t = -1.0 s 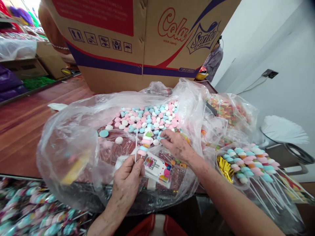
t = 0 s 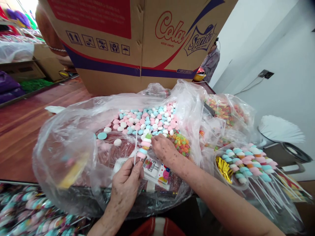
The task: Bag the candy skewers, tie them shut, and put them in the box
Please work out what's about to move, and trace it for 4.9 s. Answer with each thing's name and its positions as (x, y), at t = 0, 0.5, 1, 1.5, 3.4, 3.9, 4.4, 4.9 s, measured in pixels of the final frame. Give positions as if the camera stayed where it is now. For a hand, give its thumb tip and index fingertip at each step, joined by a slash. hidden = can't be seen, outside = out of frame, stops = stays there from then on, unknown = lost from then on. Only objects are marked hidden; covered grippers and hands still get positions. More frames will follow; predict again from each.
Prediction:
candy skewer with pink, blue and white marshmallows: (148, 149) (153, 150) (153, 150) (153, 148) (154, 147) (251, 138) hidden hidden
blue marshmallow: hidden (166, 132) (165, 130) (162, 133) (161, 134) (247, 130) hidden hidden
right hand: (152, 145)/(148, 144) (165, 133)/(164, 131) (164, 132)/(161, 128) (162, 136)/(158, 129) (153, 147)/(162, 125) (248, 140)/(242, 126) (239, 135)/(235, 129) (157, 139)/(155, 142)

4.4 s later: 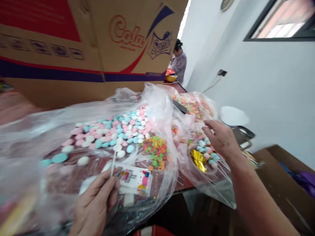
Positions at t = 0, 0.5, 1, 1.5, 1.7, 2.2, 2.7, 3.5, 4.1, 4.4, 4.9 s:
white skewer stick: hidden (105, 164) (103, 165) (104, 166) (105, 166) (106, 165) (122, 161) (123, 163) (121, 166) (115, 171) (119, 165)
white marshmallow: hidden hidden hidden hidden hidden hidden (130, 143) (127, 146) (123, 151) (113, 171) (117, 170)
blue marshmallow: hidden hidden hidden hidden (119, 153) (125, 145) (131, 138) (129, 140) (125, 148) (114, 167) (118, 165)
right hand: (203, 129)/(200, 124) (131, 148)/(129, 152) (119, 148)/(117, 150) (120, 156)/(115, 157) (122, 154)/(116, 153) (120, 158)/(113, 161) (131, 140)/(133, 138) (127, 144)/(129, 137) (127, 151)/(122, 146) (117, 168)/(108, 164) (150, 147)/(149, 151)

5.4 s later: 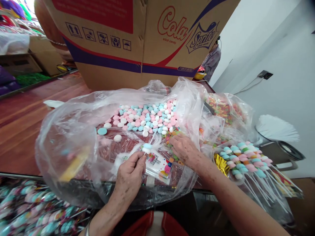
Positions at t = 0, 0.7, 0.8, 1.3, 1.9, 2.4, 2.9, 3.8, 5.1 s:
white skewer stick: (148, 147) (149, 146) (149, 146) (150, 146) (149, 146) (149, 146) (149, 146) (146, 142) (158, 123)
white marshmallow: (147, 150) (147, 151) (147, 150) (147, 151) (147, 151) (147, 151) (147, 151) (144, 148) (158, 129)
blue marshmallow: (148, 146) (149, 146) (149, 146) (149, 147) (148, 147) (149, 146) (148, 147) (145, 143) (158, 124)
left hand: (146, 157)/(147, 162) (147, 157)/(147, 164) (147, 157)/(147, 164) (146, 157)/(147, 163) (146, 158)/(147, 163) (147, 158)/(147, 164) (147, 157)/(147, 163) (146, 154)/(144, 159) (173, 139)/(165, 147)
right hand: (174, 146)/(171, 148) (172, 137)/(169, 136) (168, 138)/(165, 137) (169, 138)/(165, 135) (169, 138)/(166, 135) (171, 134)/(170, 133) (169, 139)/(167, 137) (169, 147)/(168, 145) (181, 138)/(177, 134)

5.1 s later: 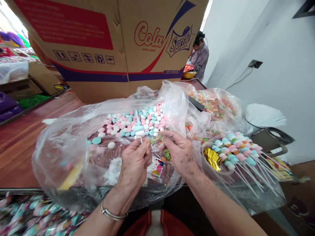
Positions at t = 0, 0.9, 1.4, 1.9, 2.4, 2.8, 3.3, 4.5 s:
white skewer stick: (139, 128) (145, 131) (141, 130) (145, 131) (138, 133) (136, 132) (200, 114) (141, 144)
white marshmallow: (140, 133) (145, 136) (142, 135) (145, 135) (139, 138) (136, 137) (197, 116) (139, 150)
blue marshmallow: (139, 128) (145, 132) (141, 130) (145, 131) (138, 134) (135, 133) (200, 114) (140, 146)
left hand: (154, 140)/(148, 148) (155, 142)/(151, 149) (153, 140)/(149, 147) (157, 142)/(152, 149) (152, 143)/(148, 147) (150, 142)/(147, 145) (195, 123)/(194, 127) (141, 154)/(139, 161)
right hand: (163, 138)/(160, 135) (162, 145)/(159, 143) (157, 149)/(156, 146) (164, 151)/(159, 151) (166, 143)/(161, 142) (156, 145)/(154, 146) (157, 146)/(153, 143) (166, 136)/(163, 139)

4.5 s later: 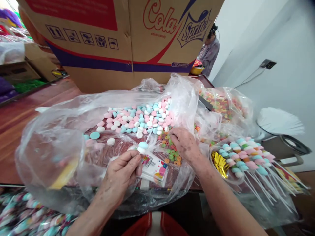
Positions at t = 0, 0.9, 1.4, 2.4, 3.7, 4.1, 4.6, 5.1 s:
white skewer stick: (144, 144) (150, 153) (153, 154) (149, 153) (148, 151) stops
white marshmallow: (141, 150) (146, 158) (149, 159) (145, 159) stops
blue marshmallow: (143, 146) (149, 155) (152, 156) (147, 155) stops
green gummy ring: hidden (163, 138) (163, 140) (151, 151) (150, 149) stops
white marshmallow: hidden hidden hidden hidden (158, 132) (156, 134) (155, 137) (154, 139)
white marshmallow: hidden hidden hidden hidden (160, 126) (158, 130) (158, 134) (158, 136)
left hand: (144, 155)/(141, 163) (145, 163)/(146, 170) (148, 164)/(150, 170) (144, 164)/(144, 174) (143, 164)/(145, 170) stops
right hand: (171, 136)/(167, 138) (164, 143)/(159, 140) (165, 144)/(160, 138) (166, 130)/(161, 128) (159, 128)/(160, 126) (157, 132)/(159, 130) (156, 139)/(156, 133) (157, 139)/(157, 134)

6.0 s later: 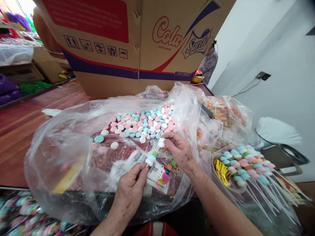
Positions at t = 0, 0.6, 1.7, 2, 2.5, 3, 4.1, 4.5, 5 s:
white marshmallow: (161, 144) (159, 147) (152, 150) (152, 149) (153, 149) (154, 151) (157, 153) stops
white marshmallow: (162, 140) (162, 144) (155, 146) (155, 146) (156, 146) (156, 148) (160, 149) (160, 150) (158, 152)
orange gummy ring: hidden hidden hidden hidden hidden hidden (163, 143) (163, 145) (160, 149)
left hand: (148, 169)/(149, 173) (148, 170)/(149, 175) (146, 166)/(145, 177) (146, 166)/(145, 177) (146, 168)/(146, 179) (148, 168)/(148, 176) stops
right hand: (166, 142)/(162, 138) (163, 148)/(161, 143) (166, 145)/(164, 146) (171, 141)/(170, 142) (166, 150)/(164, 152) (165, 149)/(163, 149) (165, 145)/(164, 143) (167, 147)/(161, 144) (167, 153)/(158, 147)

